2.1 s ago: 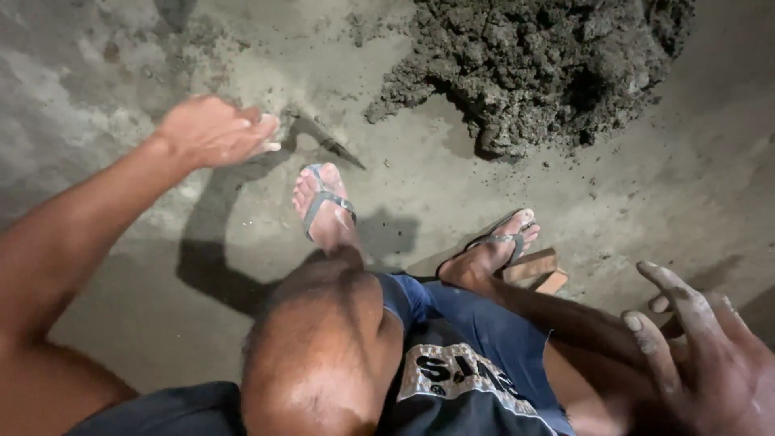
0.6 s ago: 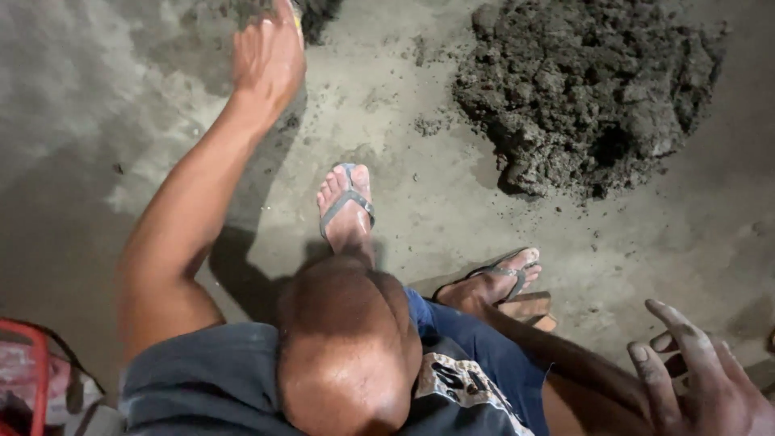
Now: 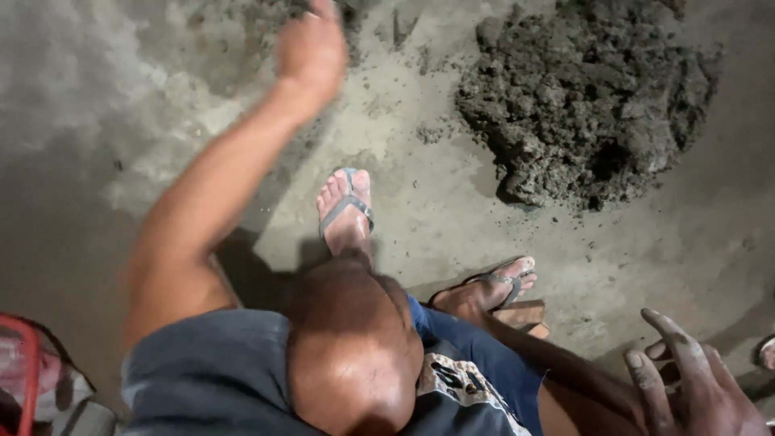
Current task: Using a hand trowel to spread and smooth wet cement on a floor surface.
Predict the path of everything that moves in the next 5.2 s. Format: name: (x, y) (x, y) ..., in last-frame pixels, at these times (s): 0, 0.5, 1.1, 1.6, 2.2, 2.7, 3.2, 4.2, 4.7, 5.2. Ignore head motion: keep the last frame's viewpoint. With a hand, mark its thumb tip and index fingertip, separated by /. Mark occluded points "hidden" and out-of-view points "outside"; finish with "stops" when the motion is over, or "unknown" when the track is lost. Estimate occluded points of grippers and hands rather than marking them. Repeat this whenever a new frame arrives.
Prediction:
hand trowel with yellow and grey handle: (317, 10) (366, 53) (224, 23) (473, 88) (647, 123) (738, 193) (624, 196) (616, 174) (678, 199) (686, 193)
left hand: (316, 25)/(323, 16) (361, 56)/(365, 97) (243, 70)/(233, 58) (469, 115)/(457, 110) (604, 161)/(628, 128) (706, 389)/(661, 337) (565, 378)/(542, 348) (537, 385)/(511, 328) (487, 365)/(491, 308) (528, 376)/(509, 344)
right hand: (636, 351)/(649, 304) (623, 337)/(630, 295) (633, 336)/(645, 297) (638, 363)/(653, 307) (574, 341)/(558, 318) (679, 223)/(676, 230) (631, 209)/(596, 254) (602, 213)/(605, 210) (658, 256)/(669, 243) (681, 244)/(664, 236)

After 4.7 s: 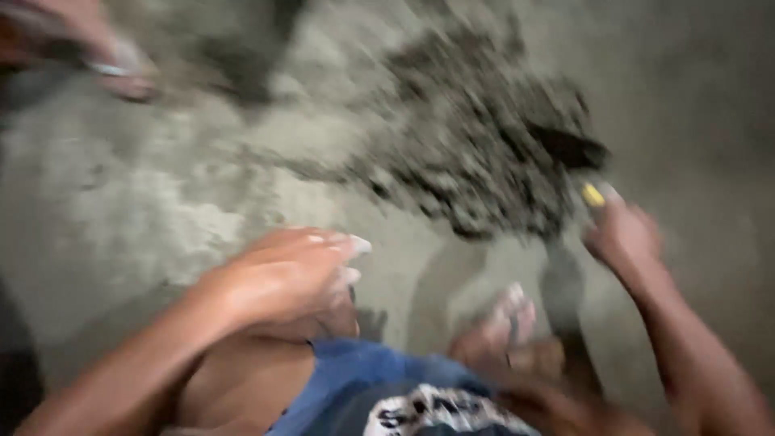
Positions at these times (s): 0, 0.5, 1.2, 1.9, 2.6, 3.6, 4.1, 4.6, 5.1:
hand trowel with yellow and grey handle: (581, 177) (573, 165) (583, 117) (671, 241) (556, 198) (575, 188) (574, 138) (564, 161) (502, 174)
left hand: (347, 295)/(359, 259) (372, 290)/(360, 272) (339, 285)/(330, 281) (355, 264)/(356, 250) (341, 288)/(344, 264) (316, 275)/(306, 272) (328, 272)/(332, 248) (341, 263)/(351, 224) (350, 261)/(358, 242)
right hand: (595, 232)/(605, 219) (595, 209)/(584, 209) (596, 143)/(602, 145) (669, 282)/(674, 276) (563, 235)/(561, 231) (575, 218)/(570, 211) (574, 179)/(586, 165) (590, 184)/(590, 192) (528, 198)/(532, 210)

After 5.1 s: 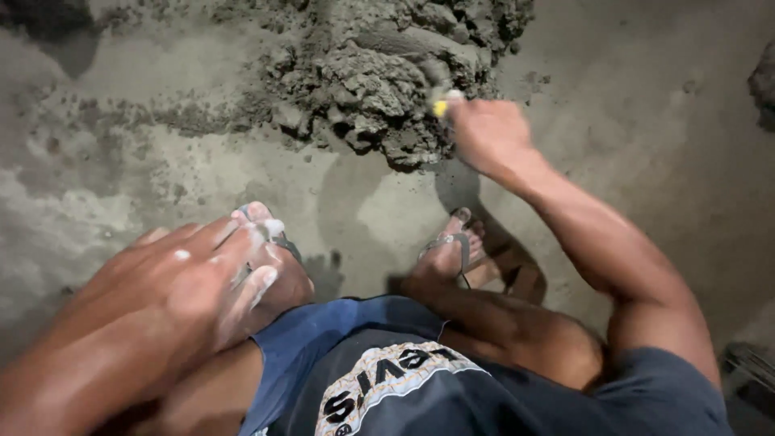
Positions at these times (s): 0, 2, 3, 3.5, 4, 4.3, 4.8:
hand trowel with yellow and grey handle: (431, 90) outside (490, 127) (520, 95) (507, 68) (567, 23) (493, 105)
left hand: (263, 282)/(269, 244) (254, 312)/(228, 317) (257, 293)/(253, 240) (270, 287)/(267, 255) (273, 271)/(262, 242) (270, 261)/(265, 234) (281, 262)/(270, 237)
right hand: (464, 118)/(470, 129) outside (491, 162)/(488, 162) (521, 137)/(521, 138) (496, 111)/(514, 116) (554, 62)/(559, 59) (499, 132)/(502, 135)

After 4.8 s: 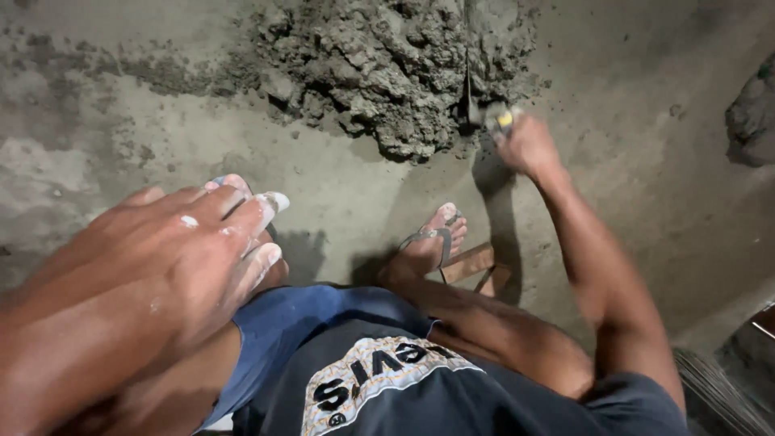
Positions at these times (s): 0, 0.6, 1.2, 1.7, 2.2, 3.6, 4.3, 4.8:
hand trowel with yellow and grey handle: (494, 104) (509, 106) (572, 162) (531, 101) (546, 60) (560, 19) (672, 135) (520, 73)
left hand: (267, 259)/(255, 228) (264, 275)/(263, 227) (227, 284)/(212, 261) (257, 295)/(264, 229) (263, 267)/(259, 219) (236, 299)/(197, 302) (222, 263)/(241, 227) (241, 303)/(214, 293)
right hand: (497, 132)/(500, 136) (511, 129)/(504, 134) (576, 202)/(589, 201) (528, 142)/(543, 151) (539, 88)/(544, 97) (583, 33)/(581, 19) (657, 166)/(679, 164) (529, 104)/(531, 103)

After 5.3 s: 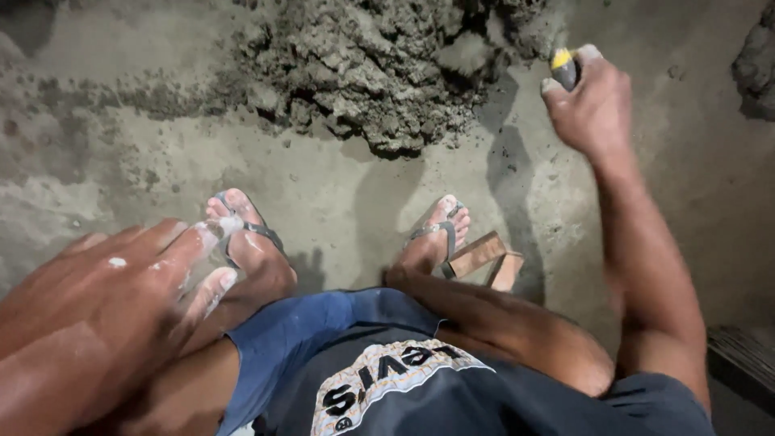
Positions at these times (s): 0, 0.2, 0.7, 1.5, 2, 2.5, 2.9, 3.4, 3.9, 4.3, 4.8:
hand trowel with yellow and grey handle: (556, 44) (515, 58) outside outside (548, 155) (529, 83) (541, 57) (544, 1) (567, 84) (486, 111) (498, 79)
left hand: (221, 285)/(204, 269) (231, 275)/(217, 249) (202, 316)/(174, 321) (182, 333)/(169, 304) (191, 301)/(186, 272) (201, 318)/(184, 305) (249, 307)/(232, 301) (214, 327)/(190, 329) (237, 274)/(215, 257) (296, 259)/(302, 203) (292, 248)/(289, 199)
right hand: (545, 90)/(553, 76) (525, 90)/(535, 83) outside (543, 35)/(537, 16) (550, 188)/(545, 191) (526, 118)/(528, 121) (526, 88)/(547, 79) (544, 20)/(555, 28) (568, 125)/(587, 113) (484, 140)/(481, 145) (489, 106)/(501, 109)

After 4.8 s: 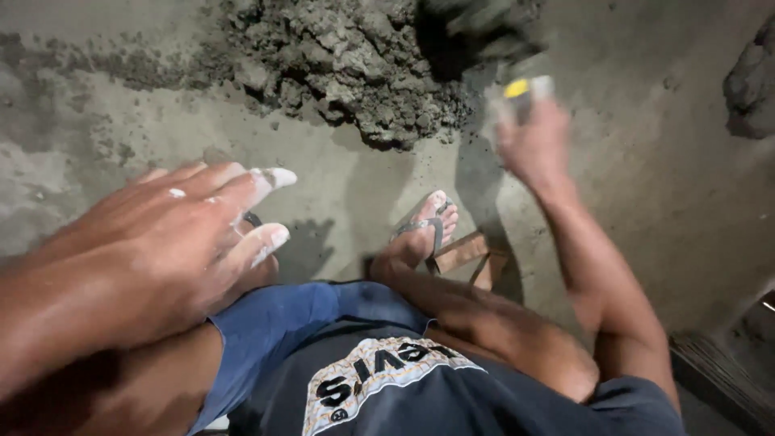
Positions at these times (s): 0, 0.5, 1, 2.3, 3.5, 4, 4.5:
hand trowel with yellow and grey handle: (506, 68) (632, 45) (528, 54) (412, 132) (452, 110) (508, 95) (487, 84)
left hand: (278, 232)/(278, 178) (247, 248)/(254, 196) (247, 269)/(248, 204) (240, 281)/(226, 242) (253, 254)/(247, 205) (258, 256)/(251, 206) (269, 263)/(255, 216)
right hand: (495, 96)/(506, 101) (612, 73)/(618, 79) (534, 98)/(545, 98) (430, 170)/(428, 170) (458, 127)/(462, 144) (507, 137)/(497, 144) (491, 127)/(491, 127)

